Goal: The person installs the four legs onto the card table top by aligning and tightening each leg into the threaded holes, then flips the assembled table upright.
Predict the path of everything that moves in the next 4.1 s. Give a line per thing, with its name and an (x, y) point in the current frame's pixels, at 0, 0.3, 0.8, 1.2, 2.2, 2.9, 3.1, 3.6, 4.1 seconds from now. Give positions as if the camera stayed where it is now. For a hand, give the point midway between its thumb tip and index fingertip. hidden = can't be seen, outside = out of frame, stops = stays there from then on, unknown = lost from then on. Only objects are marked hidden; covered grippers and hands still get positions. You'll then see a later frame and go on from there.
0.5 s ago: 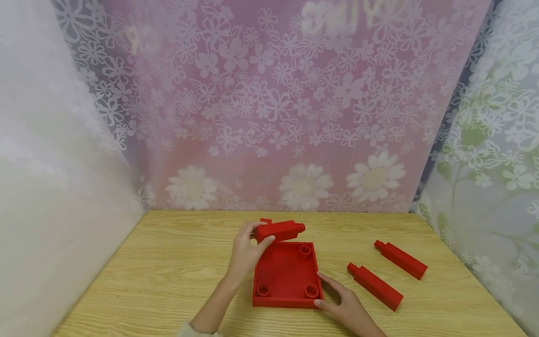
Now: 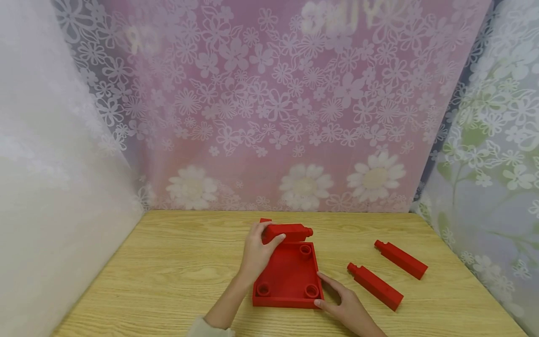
red table leg: (287, 233) (289, 233) (292, 233) (295, 232) (304, 232) stops
left hand: (287, 229) (290, 228) (295, 225) (301, 219) (314, 220) stops

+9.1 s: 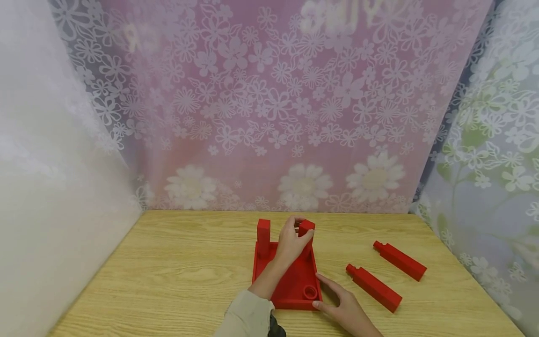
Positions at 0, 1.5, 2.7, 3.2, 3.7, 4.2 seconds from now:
left hand: (314, 223) (315, 224) (312, 230) (292, 255) (269, 267) (265, 278)

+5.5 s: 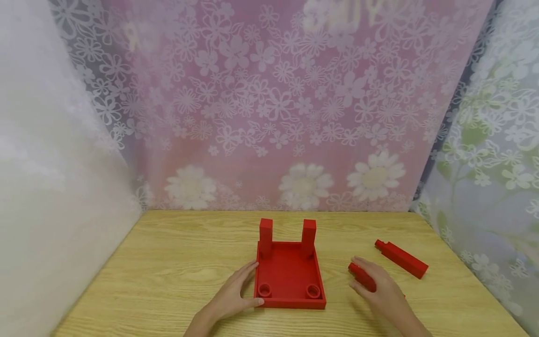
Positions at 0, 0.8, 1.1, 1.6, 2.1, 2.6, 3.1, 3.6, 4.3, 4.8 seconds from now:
red table leg: (371, 282) (376, 285) (376, 285) (374, 283) (359, 279) (341, 277) (318, 274) (299, 271) (281, 274) (269, 274)
right hand: (355, 271) (376, 282) (378, 283) (378, 281) (364, 279) (347, 276) (326, 274) (309, 271) (287, 262) (277, 261)

